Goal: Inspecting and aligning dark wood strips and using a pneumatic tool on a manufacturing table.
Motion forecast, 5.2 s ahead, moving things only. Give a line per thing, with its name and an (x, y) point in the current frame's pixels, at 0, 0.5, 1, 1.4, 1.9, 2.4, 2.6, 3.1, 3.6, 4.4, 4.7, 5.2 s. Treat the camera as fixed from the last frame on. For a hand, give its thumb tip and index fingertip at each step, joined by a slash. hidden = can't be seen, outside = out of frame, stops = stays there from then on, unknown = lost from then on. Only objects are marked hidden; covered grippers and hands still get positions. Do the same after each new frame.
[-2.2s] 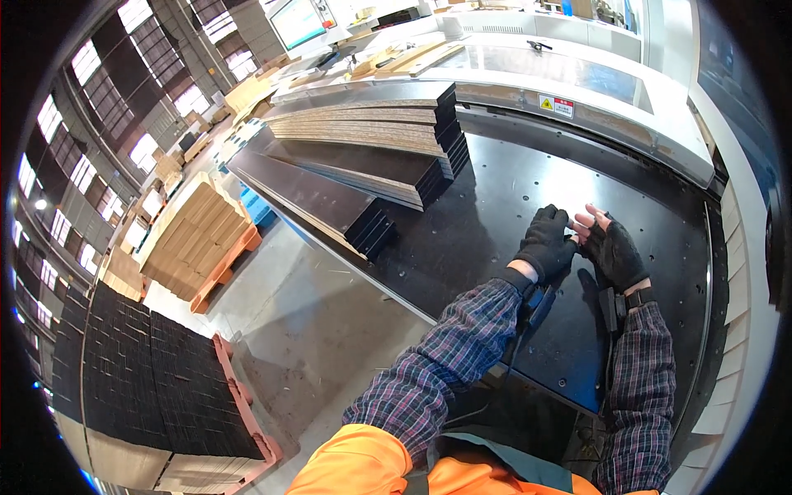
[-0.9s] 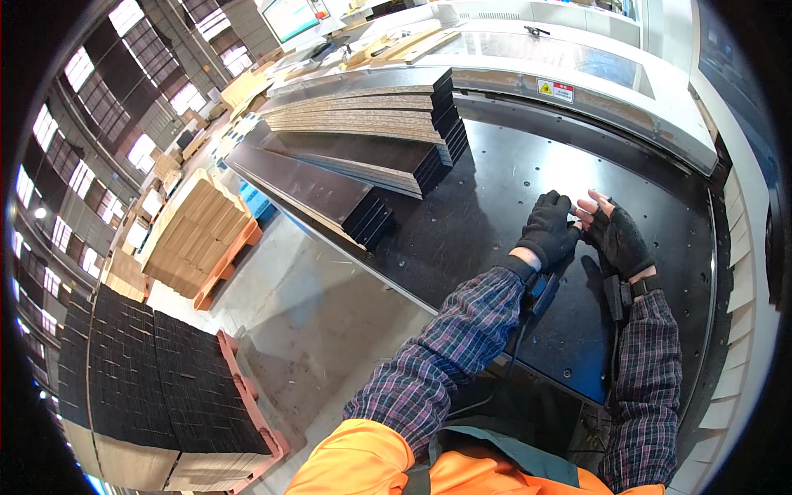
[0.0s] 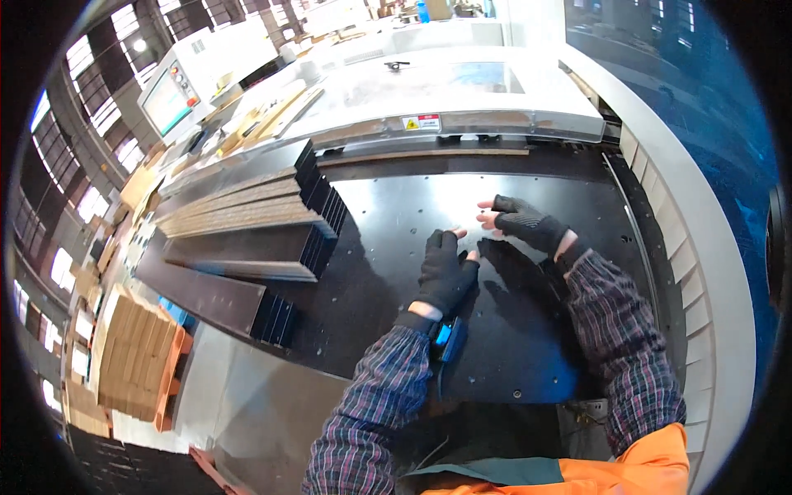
long dark laminated wood strip: (427, 148) (410, 149) (425, 187) (452, 276) (464, 329) (212, 312) (163, 331) (165, 302) (206, 293) (192, 290) stops
long dark laminated wood strip: (238, 246) (238, 246) (238, 246) (238, 246) (238, 246) (238, 246) (238, 246) (238, 246) (238, 246) (245, 254) (300, 269) (357, 274)
left hand: (470, 255)/(460, 234) (475, 266)/(469, 243) (450, 238)/(442, 221) (443, 272)/(430, 252) (493, 366)/(483, 343) (282, 355)/(262, 334) (197, 311)/(196, 310) (193, 298)/(182, 307) (201, 308)/(188, 309) (332, 350)/(299, 319) (304, 302)/(304, 287) (362, 292)/(365, 284)
right hand: (485, 215)/(477, 204) (420, 171)/(430, 156) (461, 234)/(468, 213) (552, 358)/(576, 300) (554, 492)/(603, 451) (477, 458)/(513, 397) (322, 400)/(327, 318) (250, 331)/(239, 277) (241, 322)/(235, 272) (315, 270)/(324, 224) (425, 308)/(427, 245) (543, 332)/(561, 265)

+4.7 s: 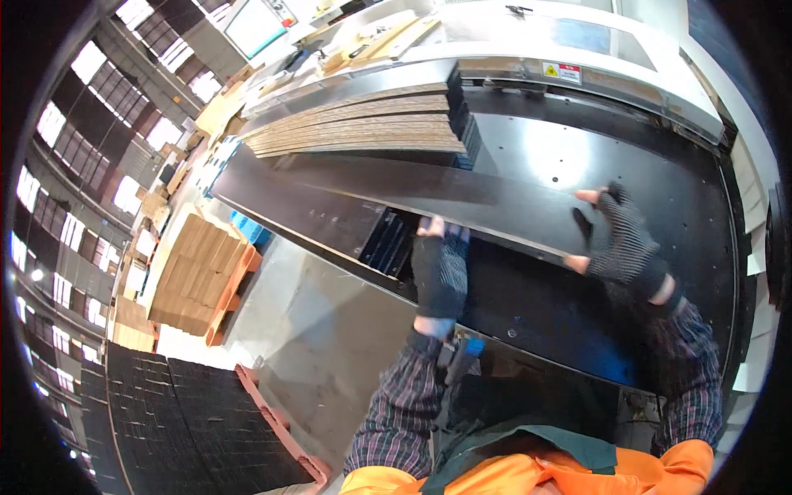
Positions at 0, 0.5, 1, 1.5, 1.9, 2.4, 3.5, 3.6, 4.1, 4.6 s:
long dark laminated wood strip: (427, 196) (510, 212) (535, 187) (655, 264) (694, 304) (648, 225) (647, 122) (632, 114) (612, 112) (599, 107)
left hand: (438, 231)/(436, 215) (523, 232)/(520, 223) (563, 253)/(556, 223) (636, 196)/(676, 184) (642, 262)/(649, 271) (639, 258)/(633, 259) (584, 125)/(575, 111) (584, 122)/(572, 109) (588, 131)/(578, 114) (617, 233)/(615, 207)
right hand: (571, 263)/(583, 196) (666, 316)/(691, 254) (694, 368)/(703, 339) (625, 486)/(633, 482) unknown

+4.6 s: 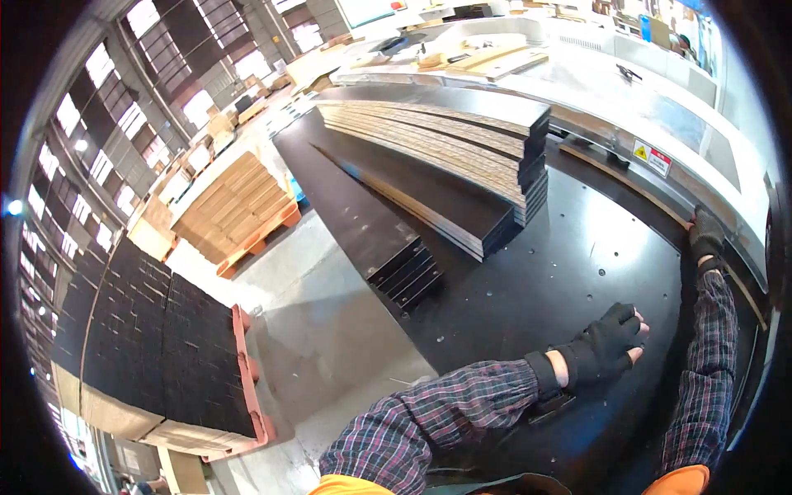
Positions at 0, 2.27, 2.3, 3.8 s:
left hand: (636, 353)/(648, 325) (626, 329)/(633, 315) stops
right hand: (695, 226)/(701, 218) (607, 360)/(628, 334) (610, 359)/(629, 332) (616, 354)/(637, 318)

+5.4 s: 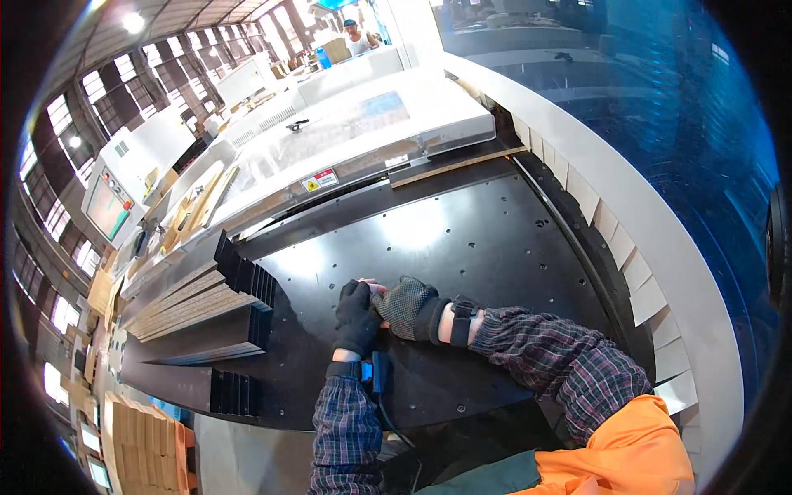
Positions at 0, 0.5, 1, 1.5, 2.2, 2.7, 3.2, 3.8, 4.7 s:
right hand: (383, 321)/(379, 298) (385, 322)/(381, 300) (385, 322)/(382, 300) (386, 323)/(380, 298) (385, 321)/(381, 299) (389, 317)/(383, 300) (399, 313)/(388, 278) (397, 314)/(387, 279) (392, 319)/(385, 298)

